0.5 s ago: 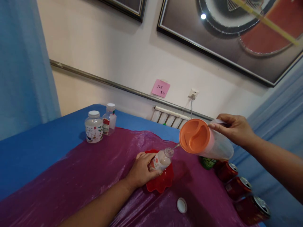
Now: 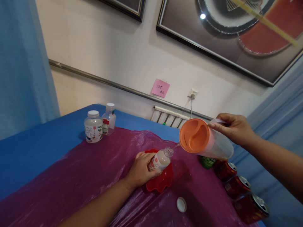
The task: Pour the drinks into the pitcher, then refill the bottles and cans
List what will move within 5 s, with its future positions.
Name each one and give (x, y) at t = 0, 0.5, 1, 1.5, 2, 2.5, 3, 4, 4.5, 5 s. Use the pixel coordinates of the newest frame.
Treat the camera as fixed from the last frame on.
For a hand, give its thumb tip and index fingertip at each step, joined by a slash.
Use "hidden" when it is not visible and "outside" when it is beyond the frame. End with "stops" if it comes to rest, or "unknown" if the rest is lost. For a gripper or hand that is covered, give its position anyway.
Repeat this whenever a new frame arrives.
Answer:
clear pitcher with orange lid: (206, 139) (205, 140) (206, 140) (207, 141) (205, 141) (204, 141) (203, 142) (199, 145) (191, 150) (200, 144)
left hand: (159, 172)/(159, 157) (159, 173)/(158, 157) (159, 172)/(159, 158) (159, 172)/(159, 158) (159, 173)/(159, 157) (159, 173)/(159, 157) (158, 172)/(159, 157) (158, 172)/(159, 157) (158, 168)/(157, 153) (157, 165)/(157, 152)
right hand: (207, 124)/(218, 130) (206, 125)/(217, 130) (207, 125)/(218, 130) (206, 125)/(216, 130) (205, 125)/(216, 130) (204, 126)/(214, 130) (203, 126)/(215, 131) (202, 129)/(212, 134) (206, 137)/(207, 147) (210, 153)/(209, 155)

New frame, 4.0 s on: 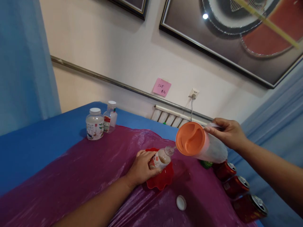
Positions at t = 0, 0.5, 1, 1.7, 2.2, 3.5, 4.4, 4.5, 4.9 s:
clear pitcher with orange lid: (202, 143) (190, 149) (193, 146) stops
plastic bottle with red and white label: (161, 159) (160, 157) (161, 156) (160, 154) (164, 158) (170, 164) (167, 164) stops
white bottle cap: (181, 202) (181, 202) (181, 202) (182, 196) (188, 160) (184, 160) (179, 160) stops
left hand: (159, 170)/(160, 155) (159, 166)/(158, 152) (157, 163)/(157, 150) (157, 161)/(153, 148) (161, 167)/(160, 152) (163, 176)/(166, 158) stops
right hand: (203, 128)/(214, 134) (207, 136)/(207, 146) (210, 152)/(209, 154) (181, 199)/(178, 185) (188, 162)/(192, 161) (174, 166)/(179, 154) (178, 168)/(186, 151) (181, 167)/(186, 150) (181, 166)/(186, 151)

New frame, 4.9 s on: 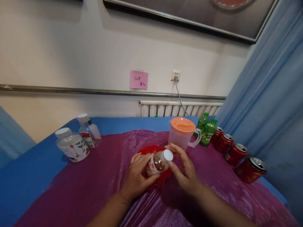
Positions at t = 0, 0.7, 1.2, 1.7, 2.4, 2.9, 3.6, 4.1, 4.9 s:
plastic bottle with red and white label: (158, 163) (158, 163) (194, 155) (218, 144) (216, 144) (219, 147) stops
white bottle cap: (168, 155) (166, 159) (211, 141) (224, 133) (223, 134) (225, 136) stops
left hand: (157, 175)/(155, 157) (157, 174)/(154, 155) (150, 163)/(149, 152) (147, 159)/(147, 152) (145, 158)/(146, 152) (138, 158)/(139, 152) (115, 145)/(113, 142) (91, 143)/(90, 141) (87, 150)/(74, 153)
right hand: (170, 163)/(171, 146) (158, 178)/(161, 147) (193, 160)/(198, 143) (213, 141)/(222, 140) (213, 141)/(222, 141) (195, 174)/(195, 165) outside outside outside

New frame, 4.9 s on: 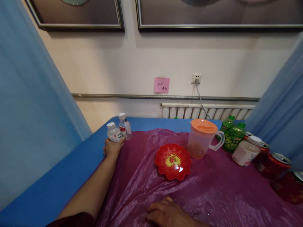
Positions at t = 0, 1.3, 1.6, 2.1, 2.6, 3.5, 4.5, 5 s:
clear pitcher with orange lid: (201, 139) (201, 139) (201, 139) (201, 139) (201, 139) (197, 133) (191, 126) (190, 126)
plastic bottle with yellow fruit and leaf label: (114, 134) (173, 152) (174, 153) (176, 155) (166, 144) (168, 147) (171, 150) (172, 151)
white bottle cap: (111, 125) (188, 154) (190, 155) (194, 162) (204, 178) stops
left hand: (125, 138)/(116, 138) (164, 155)/(167, 144) (166, 157)/(168, 145) (167, 159)/(171, 147) (169, 153)/(163, 143) (169, 157)/(164, 145) (170, 162)/(168, 149) (172, 164)/(169, 150)
right hand: outside/(143, 220) (188, 157)/(186, 151) (189, 161)/(189, 145) (198, 165)/(193, 156) (204, 179)/(206, 179) (211, 119)/(215, 128) (191, 113)/(202, 116) (189, 116)/(199, 116)

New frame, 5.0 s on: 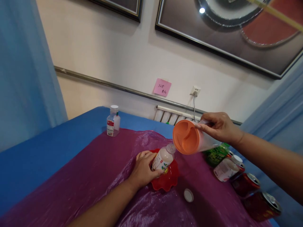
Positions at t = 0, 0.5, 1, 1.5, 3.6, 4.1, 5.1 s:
clear pitcher with orange lid: (195, 137) (195, 136) (196, 136) (196, 136) (192, 145) (197, 143) (197, 143)
plastic bottle with yellow fruit and leaf label: (163, 159) (163, 159) (163, 160) (164, 160) (163, 157) (162, 155) (168, 165)
white bottle cap: (188, 195) (188, 195) (188, 195) (188, 195) (188, 195) (188, 195) (184, 158)
left hand: (161, 173)/(160, 157) (161, 173)/(160, 157) (162, 174)/(161, 157) (162, 174)/(161, 158) (162, 170)/(160, 156) (162, 167)/(158, 154) (166, 177)/(166, 160)
right hand: (195, 126)/(203, 128) (196, 125)/(204, 128) (197, 125)/(206, 128) (197, 125)/(207, 128) (211, 139)/(208, 148) (200, 173)/(201, 171) (185, 161)/(193, 160)

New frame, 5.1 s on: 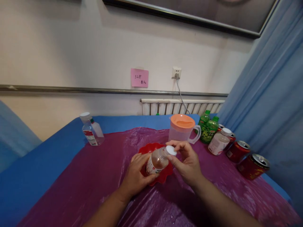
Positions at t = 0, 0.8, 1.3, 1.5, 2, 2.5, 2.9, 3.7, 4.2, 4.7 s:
white bottle cap: (171, 151) (169, 156) (174, 155) (171, 157) (171, 160) (174, 161) (170, 161) (172, 159) (169, 156) (170, 159)
right hand: (168, 156)/(176, 152) (162, 166)/(166, 152) (174, 162)/(169, 150) (171, 164)/(164, 152) (169, 168)/(165, 155) (163, 174)/(175, 160) (173, 169)/(164, 156) (169, 166)/(169, 153) (171, 164)/(167, 151) (168, 164)/(166, 151)

